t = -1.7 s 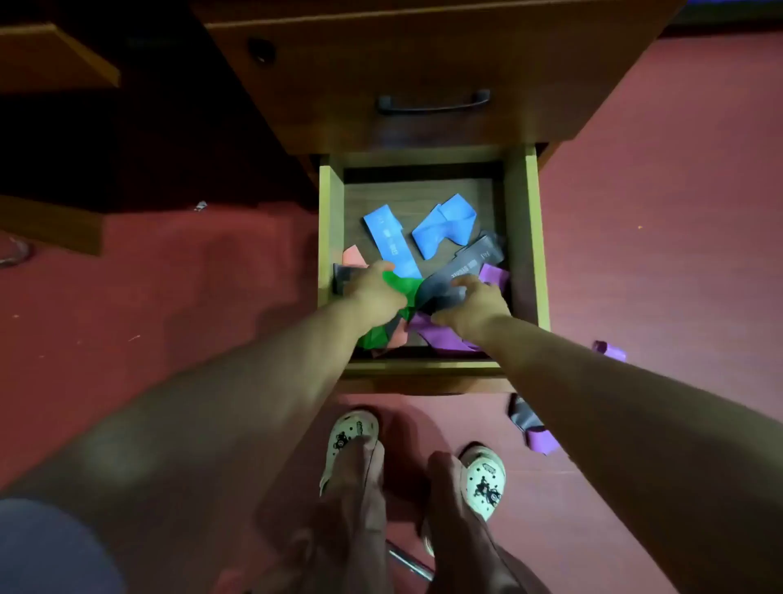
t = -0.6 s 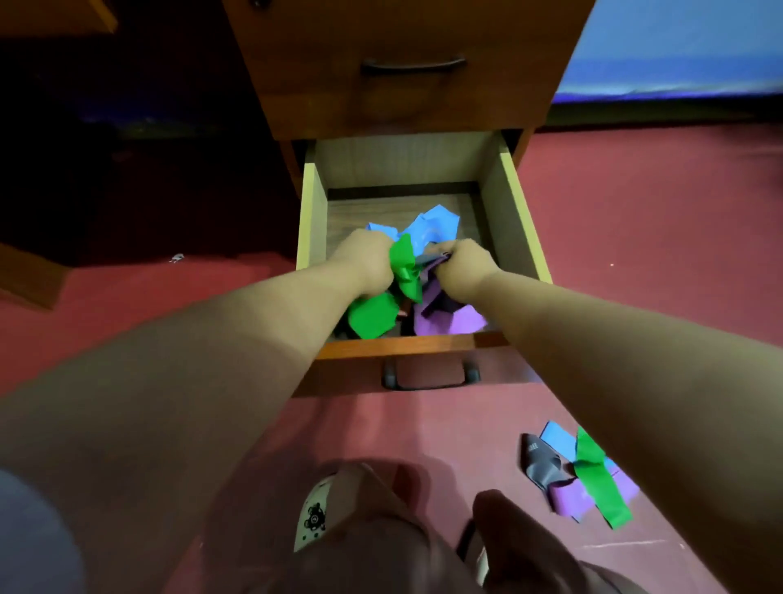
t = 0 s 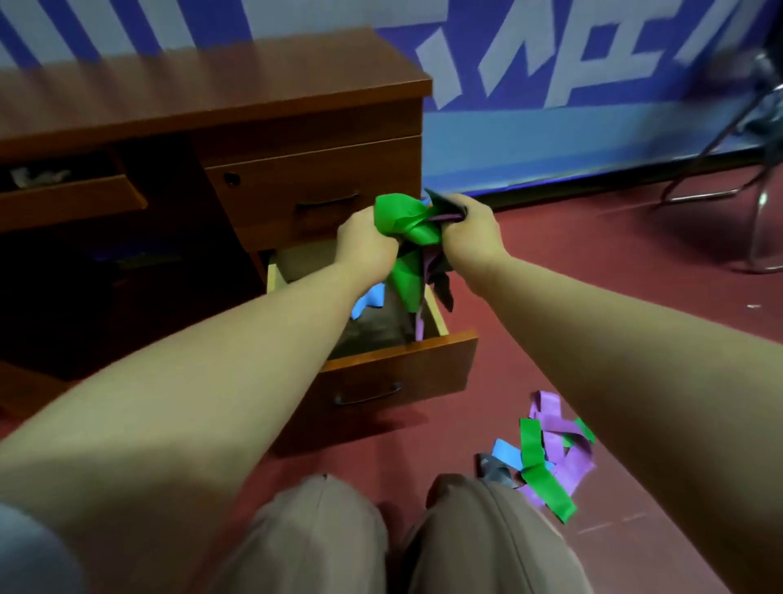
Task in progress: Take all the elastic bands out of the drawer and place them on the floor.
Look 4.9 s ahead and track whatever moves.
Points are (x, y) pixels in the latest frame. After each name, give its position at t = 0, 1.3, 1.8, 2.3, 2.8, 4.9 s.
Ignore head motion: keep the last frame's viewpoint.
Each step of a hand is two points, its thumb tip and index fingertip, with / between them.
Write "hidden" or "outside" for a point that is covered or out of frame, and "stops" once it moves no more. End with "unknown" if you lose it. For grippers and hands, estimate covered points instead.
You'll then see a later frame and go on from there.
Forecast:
bunch of multicolored elastic bands: (418, 242) (531, 463) stops
blue elastic band: (369, 299) (369, 299) (369, 299) (369, 299) (362, 300) (561, 449)
left hand: (393, 236)/(398, 219) (562, 387)/(570, 355) (468, 297)/(485, 278) (353, 308)/(359, 298) (353, 305)/(349, 295) (538, 435)/(543, 438)
right hand: (451, 229)/(423, 206) (630, 403)/(629, 380) (506, 302)/(496, 288) (387, 302)/(381, 293) (372, 303)/(371, 279) (578, 445)/(573, 446)

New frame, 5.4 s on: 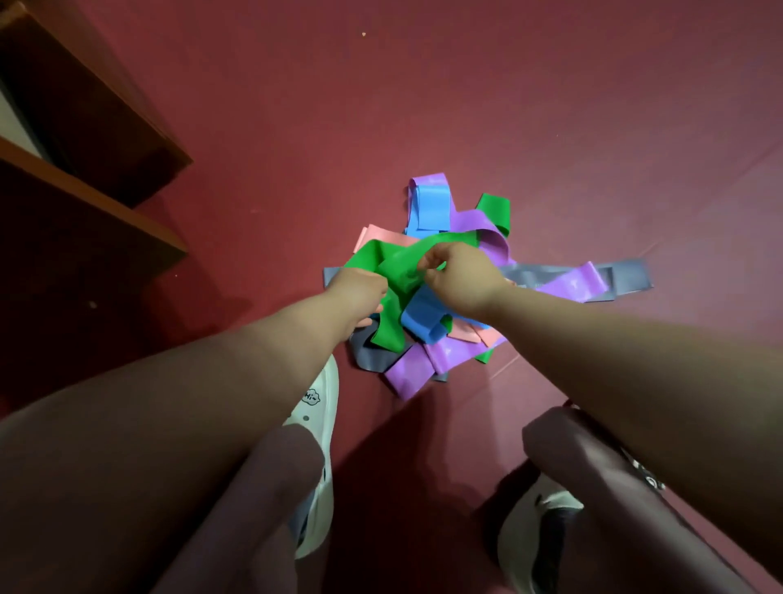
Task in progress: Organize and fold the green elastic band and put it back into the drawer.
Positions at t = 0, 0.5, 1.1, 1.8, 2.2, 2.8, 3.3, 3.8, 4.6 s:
green elastic band: (394, 300) (394, 300) (394, 297) (414, 262) (408, 260) (407, 269) (410, 263) (411, 268) (379, 264)
left hand: (382, 289)/(387, 286) (368, 292)/(374, 292) (371, 287)/(376, 288) (420, 300)/(400, 254) (404, 278)/(403, 282) (406, 256)/(407, 262) (385, 217)/(404, 240) (362, 220)/(400, 259) (353, 190)/(381, 189)
right hand: (432, 272)/(421, 271) (407, 288)/(381, 244) (418, 284)/(422, 271) (423, 246)/(433, 260) (431, 230)/(446, 244) (422, 291)/(428, 236) (417, 258)/(428, 270) (402, 247)/(400, 248) (371, 314)/(371, 323)

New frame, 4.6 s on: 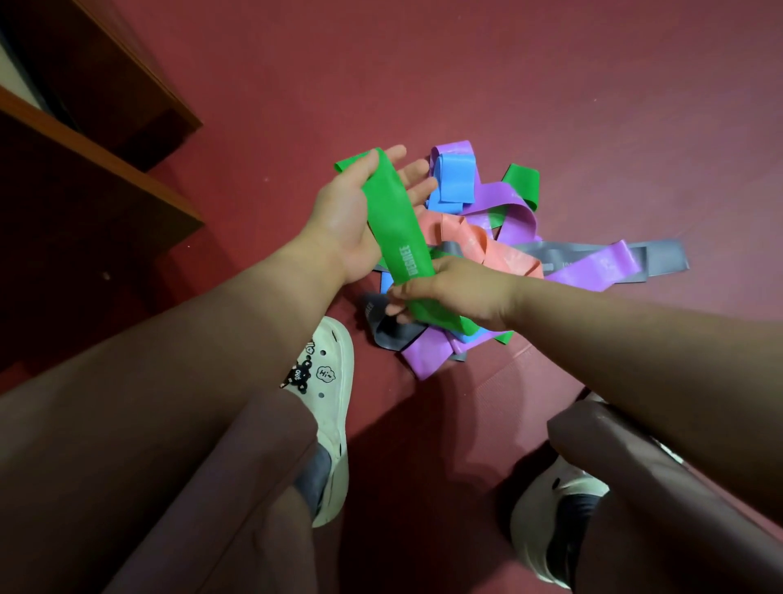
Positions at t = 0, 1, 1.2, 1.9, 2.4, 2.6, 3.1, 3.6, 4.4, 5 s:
green elastic band: (401, 239) (385, 286) (387, 287) (390, 290) (385, 286) (385, 288) (399, 313) (402, 322) (387, 278) (409, 305)
green elastic band: hidden (430, 267) (432, 266) (416, 269) (409, 238) (412, 227) (400, 245) (403, 258) (382, 265) (405, 263)
left hand: (376, 157)/(406, 156) (355, 197)/(390, 206) (359, 200)/(395, 208) (363, 193)/(397, 204) (359, 188)/(392, 203) (361, 187)/(394, 202) (352, 175)/(424, 209) (385, 193)/(424, 211) (322, 175)/(364, 169) (367, 190)/(409, 198)
right hand: (391, 291)/(392, 301) (465, 281)/(465, 250) (471, 279)/(469, 255) (438, 264)/(400, 256) (414, 238)/(427, 248) (417, 219)/(423, 229) (398, 215)/(394, 220) (399, 215)/(411, 210) (408, 294)/(409, 309) (527, 223)/(523, 212)

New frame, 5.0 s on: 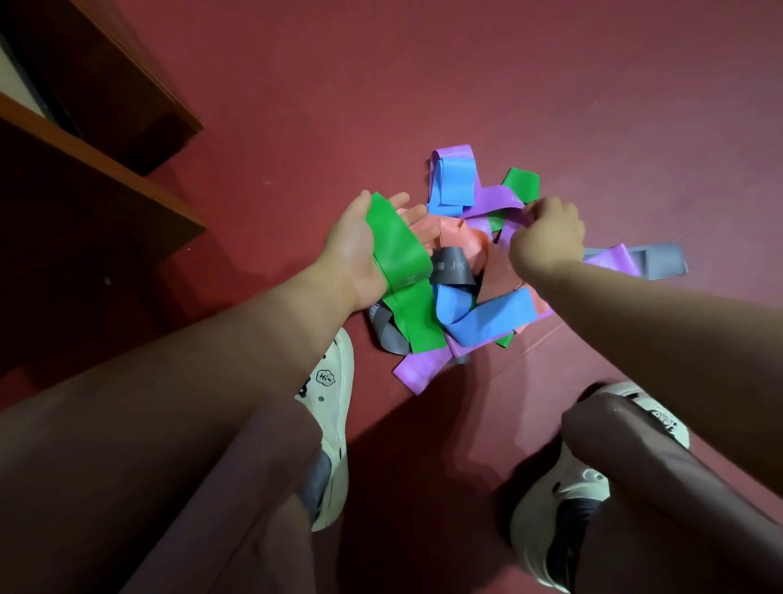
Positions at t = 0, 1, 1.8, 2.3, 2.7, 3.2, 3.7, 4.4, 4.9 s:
green elastic band: (409, 309) (418, 311) (418, 311) (413, 308) (412, 309) (404, 303) (398, 298) (393, 293) hidden
green elastic band: (405, 267) (436, 255) (431, 255) (412, 268) (407, 273) (402, 271) (402, 271) (400, 265) (414, 317)
green elastic band: (520, 187) (524, 187) (530, 175) (454, 177) (412, 190) (448, 201) (455, 216) (459, 222) (409, 235)
left hand: (368, 194)/(409, 202) (417, 181)/(452, 193) (411, 192)/(445, 203) (383, 192)/(424, 203) (377, 182)/(412, 195) (362, 180)/(408, 192) (359, 173)/(411, 184) (360, 159)/(408, 170) (382, 165)/(426, 182)
right hand: (526, 227)/(522, 216) (517, 225)/(512, 216) (525, 209)/(511, 202) (476, 195)/(470, 188) (437, 213)/(432, 198) (442, 166)/(432, 172) (471, 172)/(446, 172) (486, 183)/(482, 205) (403, 234)/(392, 223)

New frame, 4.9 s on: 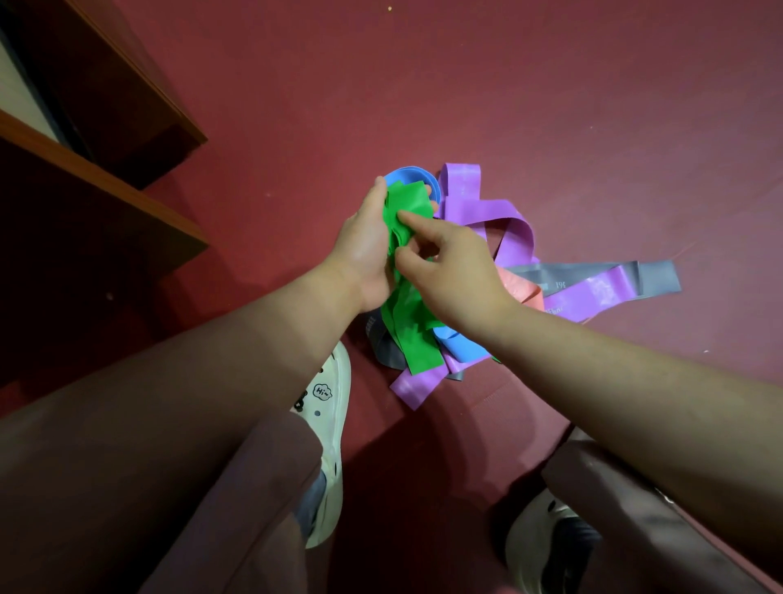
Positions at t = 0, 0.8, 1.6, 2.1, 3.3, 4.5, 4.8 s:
blue elastic band: (462, 344) (462, 344) (462, 344) (462, 344) (462, 344) (440, 245) (435, 239)
green elastic band: (410, 255) (403, 270) (401, 268) (391, 261) (384, 342) (390, 321) (390, 322)
left hand: (384, 184)/(427, 201) (402, 185)/(433, 206) (379, 183)/(401, 200) (370, 181)/(395, 195) (394, 229)/(411, 252) (388, 229)/(407, 243) (388, 231)/(412, 249)
right hand: (403, 252)/(393, 241) (403, 255)/(388, 217) (398, 291)/(420, 265) (388, 308)/(389, 275) (385, 392)/(378, 395) (465, 252)/(465, 215) (474, 326)/(480, 347)

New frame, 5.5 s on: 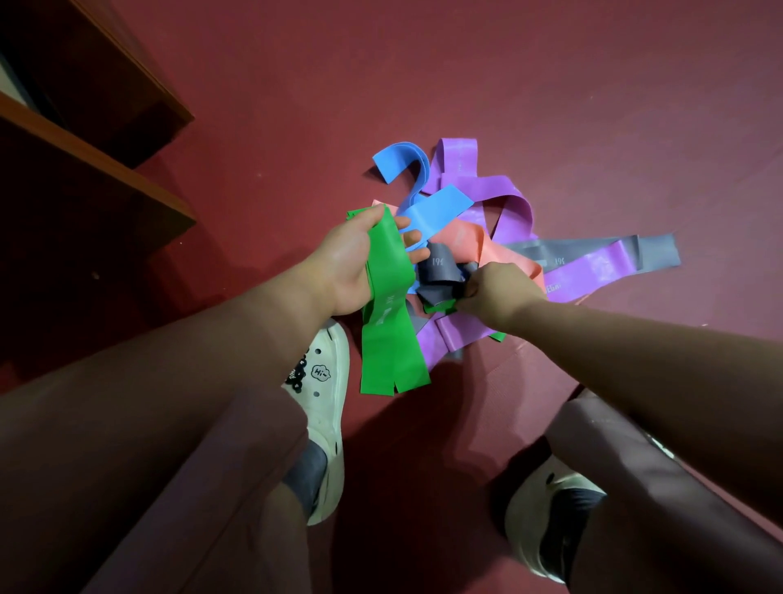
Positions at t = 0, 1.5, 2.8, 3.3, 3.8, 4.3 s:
green elastic band: (389, 301) (385, 299) (385, 301) (392, 329) (396, 338) (397, 341)
green elastic band: (450, 306) (437, 240) (435, 233) (418, 249) (402, 253) (398, 261)
left hand: (387, 207)/(410, 227) (363, 198)/(389, 213) (375, 201)/(407, 214) (382, 193)/(425, 212) (359, 189)/(420, 218) (381, 179)/(428, 212)
right hand: (459, 297)/(467, 297) (427, 195)/(451, 172) (426, 188)/(430, 207) (408, 216)/(391, 211) (392, 237)/(375, 213) (387, 244)/(402, 194)

